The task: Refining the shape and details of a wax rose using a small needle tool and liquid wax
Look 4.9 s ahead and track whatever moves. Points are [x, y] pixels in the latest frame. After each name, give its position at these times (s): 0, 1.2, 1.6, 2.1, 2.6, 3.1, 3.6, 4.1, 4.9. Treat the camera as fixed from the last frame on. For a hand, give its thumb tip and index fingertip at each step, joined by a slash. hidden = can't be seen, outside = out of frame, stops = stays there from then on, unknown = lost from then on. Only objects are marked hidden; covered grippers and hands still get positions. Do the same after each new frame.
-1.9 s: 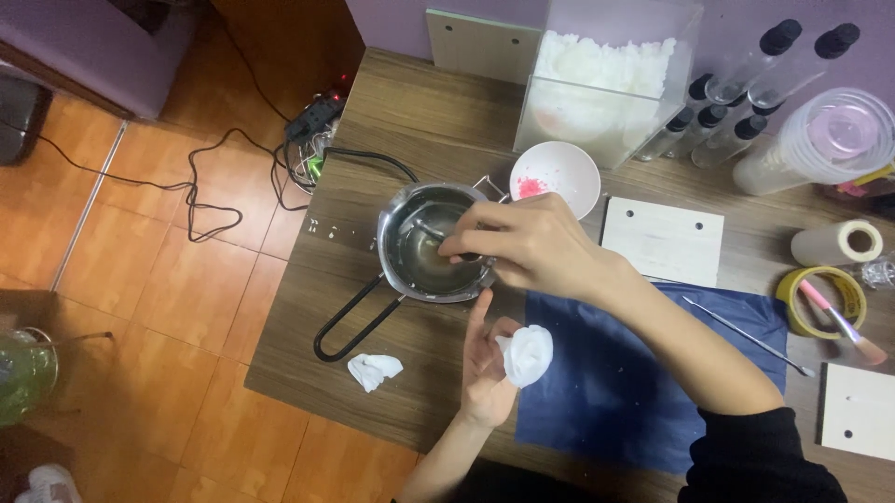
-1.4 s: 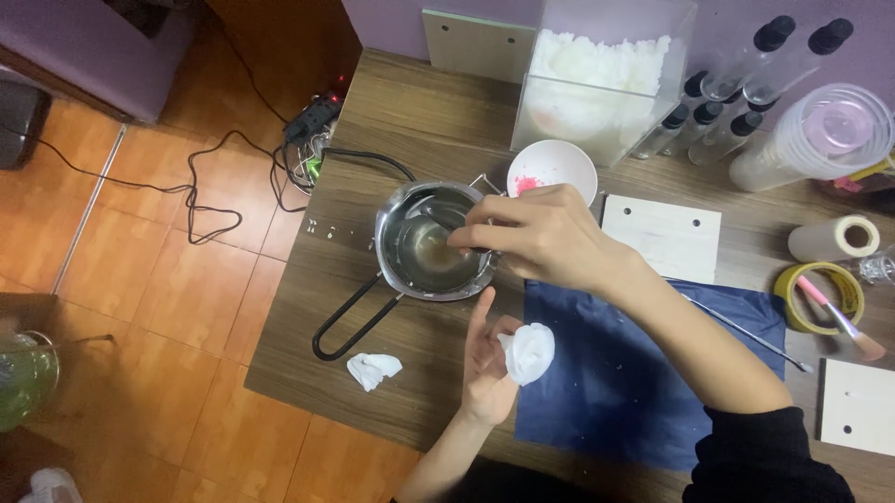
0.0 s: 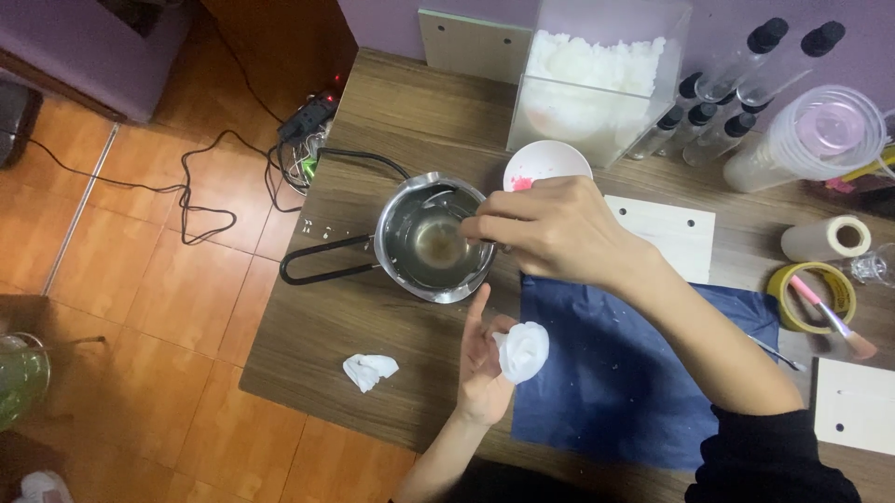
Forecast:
white wax rose: [522, 351] [526, 357] [533, 358] [545, 356] [570, 366] stops
long metal spoon: [473, 238] [451, 277] [459, 280] [463, 217] [470, 225] stops
left hand: [496, 351]/[484, 288] [503, 361]/[476, 284] [509, 365]/[476, 281] [520, 352]/[524, 296] [543, 364]/[555, 344] [544, 358]/[552, 336] [543, 356]/[551, 335] [546, 357]/[552, 337] [543, 360]/[549, 342]
right hand: [523, 216]/[470, 230] [484, 270]/[459, 294] [488, 281]/[473, 296] [476, 203]/[472, 186] [525, 263]/[524, 242] [465, 306]/[483, 225] [470, 307]/[510, 217] [470, 310]/[492, 234] [460, 315]/[491, 232]

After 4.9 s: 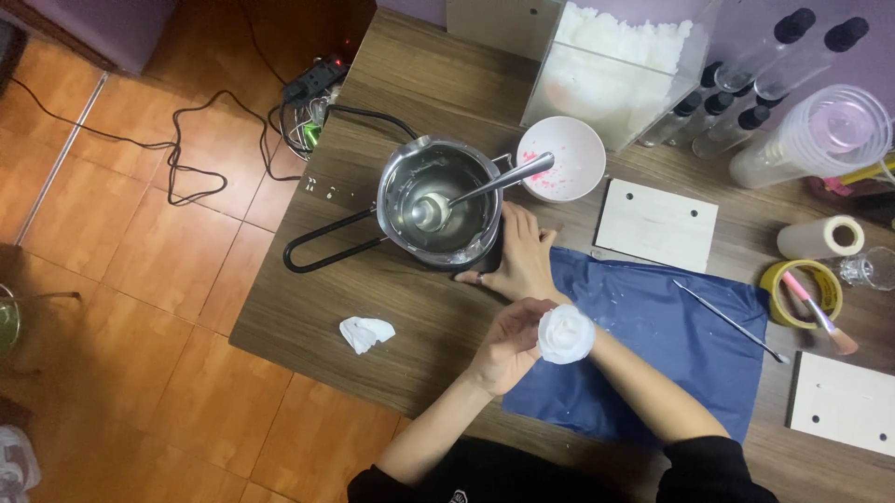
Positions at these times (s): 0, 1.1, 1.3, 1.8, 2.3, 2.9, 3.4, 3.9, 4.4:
white wax rose: [565, 334] [560, 333] [561, 334] [563, 334] [551, 325] [541, 331] [550, 332] [543, 334] [536, 332]
left hand: [541, 328]/[549, 311] [536, 326]/[544, 312] [538, 329]/[546, 314] [541, 330]/[546, 313] [527, 321]/[540, 302] [517, 322]/[533, 310] [525, 330]/[532, 312] [518, 326]/[531, 315] [515, 319]/[522, 304]
right hand: [459, 282]/[498, 201] [455, 279]/[496, 196] [463, 282]/[497, 199] [459, 283]/[498, 201] [548, 184]/[541, 173] [525, 149]/[502, 167] [563, 139]/[534, 159] [565, 143]/[539, 160] [565, 147]/[537, 159]

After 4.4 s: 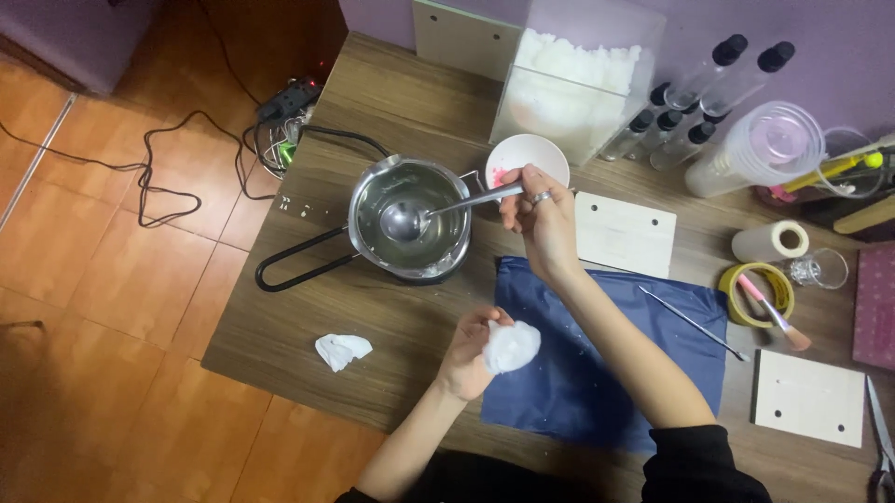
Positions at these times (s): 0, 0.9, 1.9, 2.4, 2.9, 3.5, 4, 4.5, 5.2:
white wax rose: [510, 345] [503, 322] [518, 274] [531, 286] stops
long metal spoon: [459, 205] [675, 304] [658, 340] [674, 337] [665, 337] [672, 338] [676, 340] [659, 340] [673, 337]
left hand: [490, 333]/[496, 317] [483, 300]/[503, 288] [506, 263]/[521, 246] [520, 275]/[535, 261] stops
right hand: [528, 167]/[503, 178] [774, 294]/[743, 292] [741, 342]/[708, 340] [755, 341]/[721, 337] [753, 341]/[718, 337] [761, 347]/[724, 341] [761, 348]/[723, 343] [741, 346]/[707, 341] [758, 347]/[721, 342]

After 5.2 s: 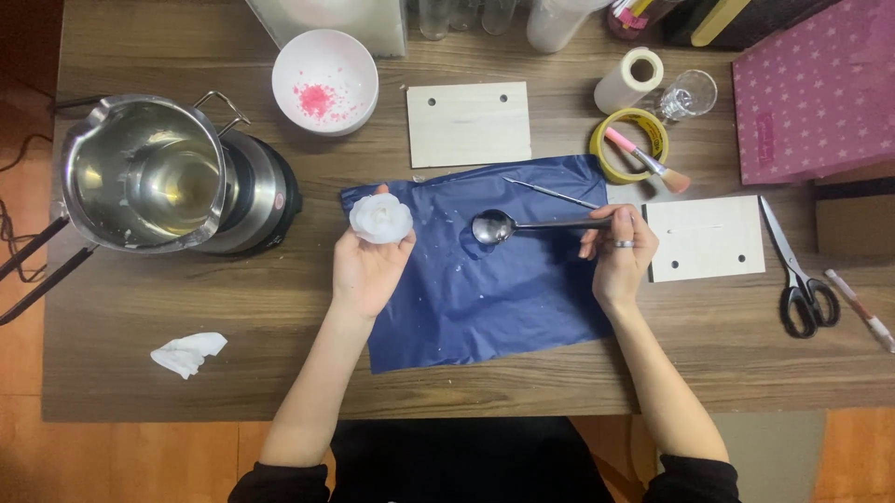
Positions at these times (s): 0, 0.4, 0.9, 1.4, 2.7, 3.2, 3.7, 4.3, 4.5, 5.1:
long metal spoon: [547, 225] [545, 223] [553, 220] [541, 224] [557, 218] [536, 228] [532, 226] [531, 225] [531, 226] [563, 193]
right hand: [626, 208]/[594, 215] [626, 206]/[595, 213] [638, 204]/[605, 211] [618, 205]/[586, 213] [644, 206]/[612, 208] [618, 213]/[584, 221] [610, 216]/[579, 221] [609, 217]/[578, 221] [609, 218]/[578, 222] [652, 184]/[619, 186]

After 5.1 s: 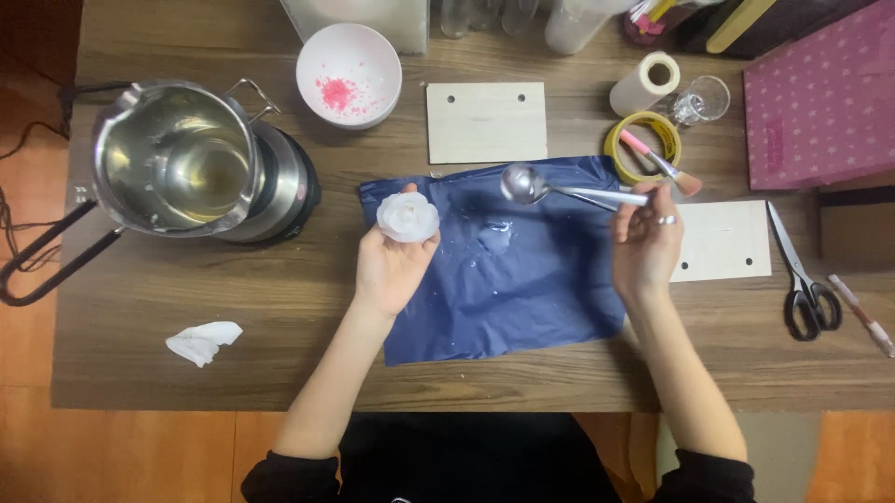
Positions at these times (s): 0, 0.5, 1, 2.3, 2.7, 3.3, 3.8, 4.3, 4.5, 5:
white wax rose: [407, 218] [399, 203] [412, 199] [389, 219] [393, 228] [450, 240] [525, 216] [638, 185] [646, 168] [638, 164]
long metal spoon: [579, 193] [375, 114] [228, 125] [224, 158] stops
left hand: [391, 206]/[404, 192] [381, 196]/[388, 195] [389, 185]/[399, 185] [380, 207]/[391, 193] [382, 215]/[397, 199] [428, 225]/[438, 212] [504, 202]/[512, 189] [614, 163]/[626, 159] [632, 140]/[638, 144] [588, 151]/[592, 150]
right hand: [670, 185]/[637, 186] [477, 60]/[442, 75] [273, 60]/[255, 85] unknown

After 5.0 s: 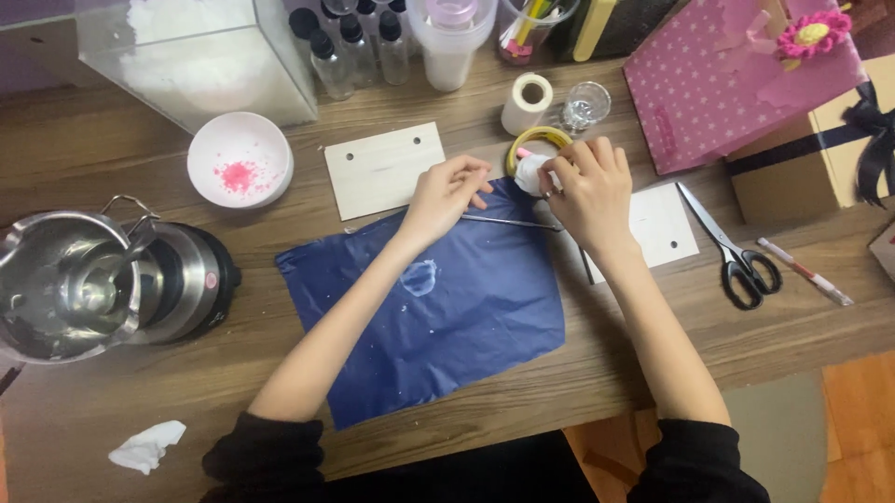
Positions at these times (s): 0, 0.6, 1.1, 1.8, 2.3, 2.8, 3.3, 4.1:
left hand: [484, 171]/[491, 169] [406, 219]/[415, 206] [357, 254]/[350, 230] [409, 301]/[396, 265] [411, 303]/[396, 268] [398, 301]/[407, 285] [416, 320]/[412, 302] [415, 316]/[409, 281]
right hand: [550, 167]/[553, 171] [548, 176]/[553, 173] [451, 258]/[448, 253] [439, 281]/[418, 260] [441, 278]/[421, 261] [445, 296]/[431, 280] [434, 307]/[426, 298] [438, 285]/[431, 257]

